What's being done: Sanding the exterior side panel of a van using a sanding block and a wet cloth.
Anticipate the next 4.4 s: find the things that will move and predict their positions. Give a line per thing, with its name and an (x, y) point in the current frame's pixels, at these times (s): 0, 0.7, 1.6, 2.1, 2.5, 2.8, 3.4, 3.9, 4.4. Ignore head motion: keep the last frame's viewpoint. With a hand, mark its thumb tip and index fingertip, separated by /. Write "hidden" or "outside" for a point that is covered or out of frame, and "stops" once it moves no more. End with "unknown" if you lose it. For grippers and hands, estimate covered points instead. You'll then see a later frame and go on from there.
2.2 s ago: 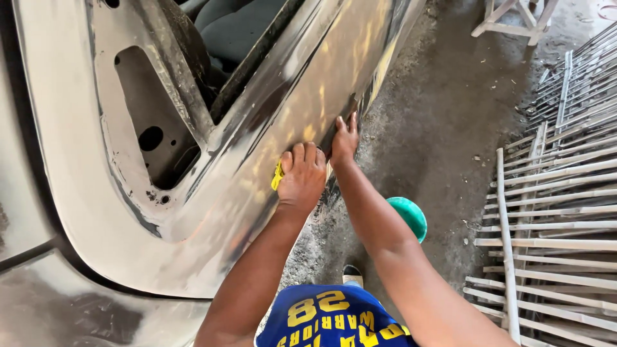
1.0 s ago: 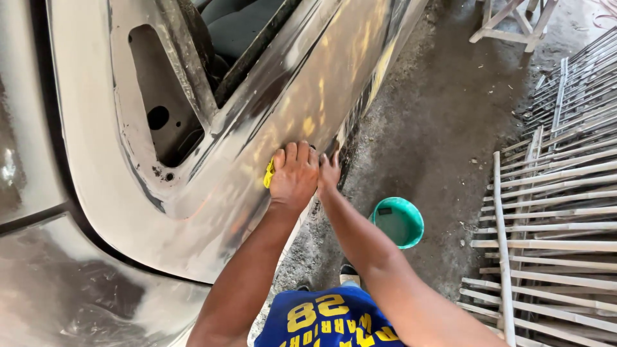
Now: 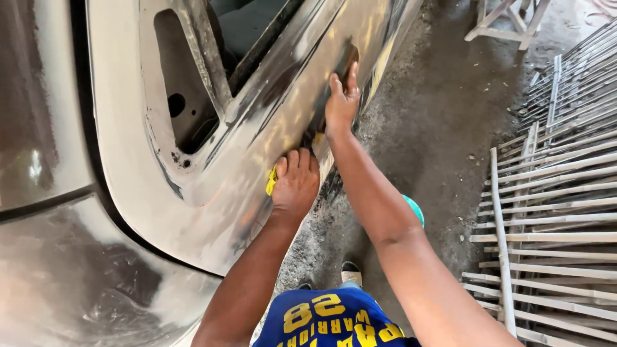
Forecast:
wooden sanding block wrapped in sandpaper: (335, 92) (332, 91) (330, 113) (316, 199) (344, 189) (352, 189) (365, 189) (346, 184) (321, 167)
yellow and black cloth: (272, 180) (271, 182) (270, 186) (303, 108) (306, 63) (314, 148) (333, 90) (301, 146) (263, 131)
left hand: (310, 169)/(306, 160) (307, 174)/(303, 162) (307, 178)/(303, 170) (332, 126)/(331, 101) (330, 95)/(337, 71) (327, 161)/(329, 143) (345, 112)/(351, 92) (324, 159)/(322, 147) (297, 162)/(293, 148)
right hand: (335, 85)/(356, 73) (333, 79)/(354, 67) (326, 103)/(348, 87) (321, 184)/(332, 176) (350, 175)/(357, 164) (358, 176)/(363, 165) (370, 177)/(376, 166) (352, 171)/(357, 161) (324, 155)/(335, 142)

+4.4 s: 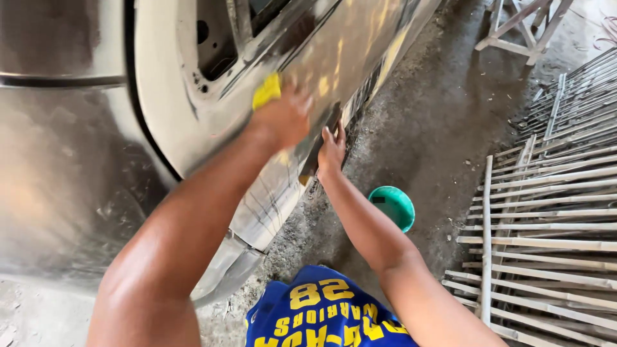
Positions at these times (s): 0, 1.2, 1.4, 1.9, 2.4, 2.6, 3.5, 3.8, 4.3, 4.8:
wooden sanding block wrapped in sandpaper: (320, 143) (311, 131) (298, 175) (308, 129) (312, 87) (310, 134) (325, 169) (353, 165) (355, 158) (337, 127)
yellow and black cloth: (268, 92) (230, 165) (228, 166) (227, 167) (229, 172) (232, 171) (305, 58) (304, 150) (311, 125) (288, 178)
left hand: (297, 126)/(295, 113) (260, 189)/(259, 177) (259, 190)/(261, 174) (260, 189)/(261, 172) (260, 192)/(259, 178) (266, 190)/(263, 175) (338, 80)/(344, 55) (319, 160)/(320, 146) (319, 139)/(322, 126) (299, 192)/(297, 182)
right hand: (325, 130)/(337, 120) (311, 115)/(333, 105) (303, 155)/(318, 151) (310, 116)/(331, 106) (314, 80)/(339, 63) (311, 124)/(332, 115) (329, 150)/(340, 142) (359, 149)/(369, 141) (362, 144)/(370, 137) (337, 115)/(355, 102)

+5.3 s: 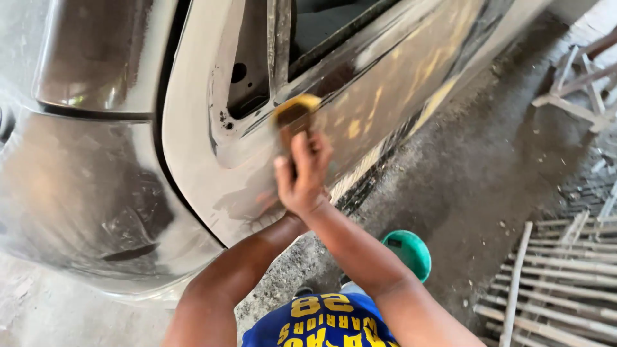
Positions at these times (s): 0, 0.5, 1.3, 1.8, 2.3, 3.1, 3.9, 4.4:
wooden sanding block wrapped in sandpaper: (299, 140) (368, 84) (246, 198) (256, 177) (287, 164) (251, 203) (229, 147) (245, 141)
yellow and black cloth: (284, 200) (262, 198) (227, 230) (219, 236) (218, 239) (217, 245) (215, 245) (221, 244)
left hand: (308, 201)/(309, 191) (301, 203)/(301, 187) (270, 228)/(267, 216) (266, 225)/(265, 213) unknown
right hand: (282, 156)/(302, 133) (345, 105)/(371, 81) (248, 206)/(222, 215) (252, 186)/(229, 195) (287, 167)/(271, 172) (247, 205)/(219, 221) (230, 187)/(193, 189) (242, 180)/(215, 186)

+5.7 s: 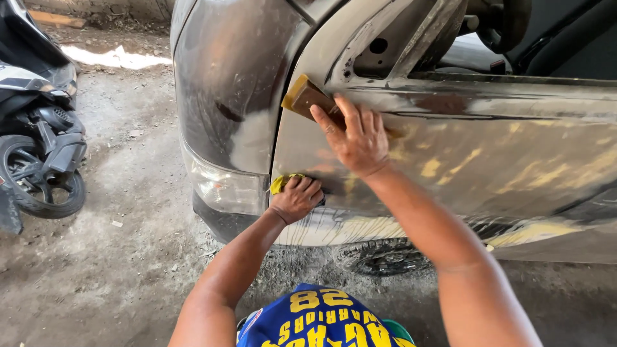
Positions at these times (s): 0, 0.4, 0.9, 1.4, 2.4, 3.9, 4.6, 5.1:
wooden sanding block wrapped in sandpaper: (337, 116) (335, 122) (356, 100) (352, 158) (351, 176) (328, 153) (339, 140) (319, 123)
yellow and black cloth: (281, 184) (280, 186) (283, 185) (324, 181) (344, 207) (348, 205) (345, 216) (361, 179)
left hand: (314, 200)/(317, 193) (314, 201)/(318, 193) (317, 201)/(319, 194) (324, 176)/(321, 167) (363, 189)/(355, 170) (334, 150)/(321, 134) (340, 163)/(323, 125) (332, 141)/(303, 111)
right hand: (325, 135)/(306, 120) (312, 160)/(299, 131) (320, 151)/(324, 108) (346, 170)/(360, 141) (367, 166)/(349, 168) (342, 165)/(349, 147) (344, 162)/(349, 134) (386, 131)/(388, 132)

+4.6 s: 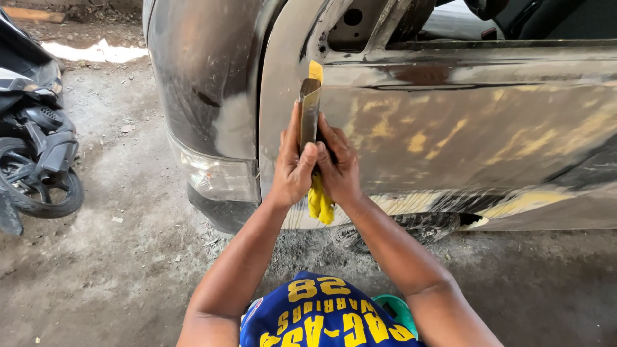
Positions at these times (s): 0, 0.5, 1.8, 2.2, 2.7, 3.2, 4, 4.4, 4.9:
wooden sanding block wrapped in sandpaper: (310, 120) (290, 104) (311, 115) (306, 139) (303, 143) (302, 144) (296, 128) (293, 87) (282, 153)
yellow and black cloth: (320, 198) (339, 161) (393, 143) (385, 147) (382, 152) (380, 155) (378, 151) (358, 155) (349, 160)
left hand: (312, 144)/(295, 106) (305, 123)/(272, 93) (315, 129)/(340, 112) (316, 145)/(339, 131) (313, 152)/(337, 140) (314, 149)/(338, 138) (295, 141)/(307, 121) (300, 104)/(292, 78) (289, 160)/(276, 144)
right hand: (317, 143)/(321, 114) (363, 110)/(365, 112) (428, 77)/(436, 76) (390, 99)/(409, 87) (398, 97)/(410, 87) (397, 99)/(409, 88) (402, 98)/(414, 89) (362, 81)/(363, 74) (324, 97)/(333, 93)

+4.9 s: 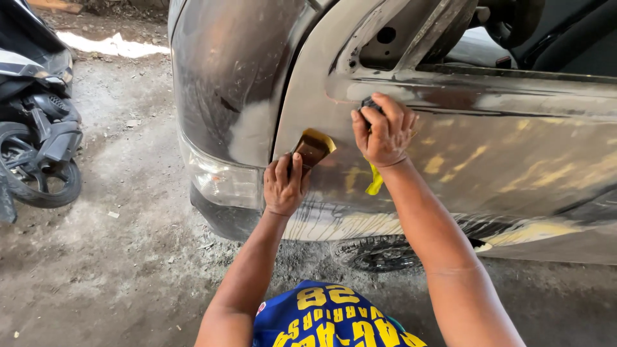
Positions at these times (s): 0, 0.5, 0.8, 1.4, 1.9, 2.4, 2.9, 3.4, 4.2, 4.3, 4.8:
wooden sanding block wrapped in sandpaper: (302, 162) (307, 85) (296, 154) (296, 140) (287, 168) (293, 127) (299, 77) (305, 93) (363, 140) (372, 153) (385, 124)
yellow and black cloth: (374, 175) (379, 193) (377, 194) (377, 193) (375, 194) (374, 195) (372, 194) (375, 193) (421, 168) stops
left hand: (307, 170)/(297, 153) (317, 105)/(296, 77) (305, 161)/(292, 144) (304, 150)/(290, 130) (297, 171)/(281, 154) (303, 141)/(286, 119) (312, 101)/(288, 73) (316, 112)/(294, 85) (351, 148)/(357, 128) (359, 160)/(374, 140) (378, 140)/(386, 114)
right hand: (354, 112)/(365, 109) (353, 138)/(347, 128) (352, 136)/(347, 132) (350, 138)/(344, 132) (350, 136)/(343, 131) (351, 139)/(343, 133) (349, 141)/(342, 134) (353, 141)/(344, 133) (470, 122)/(475, 116) stops

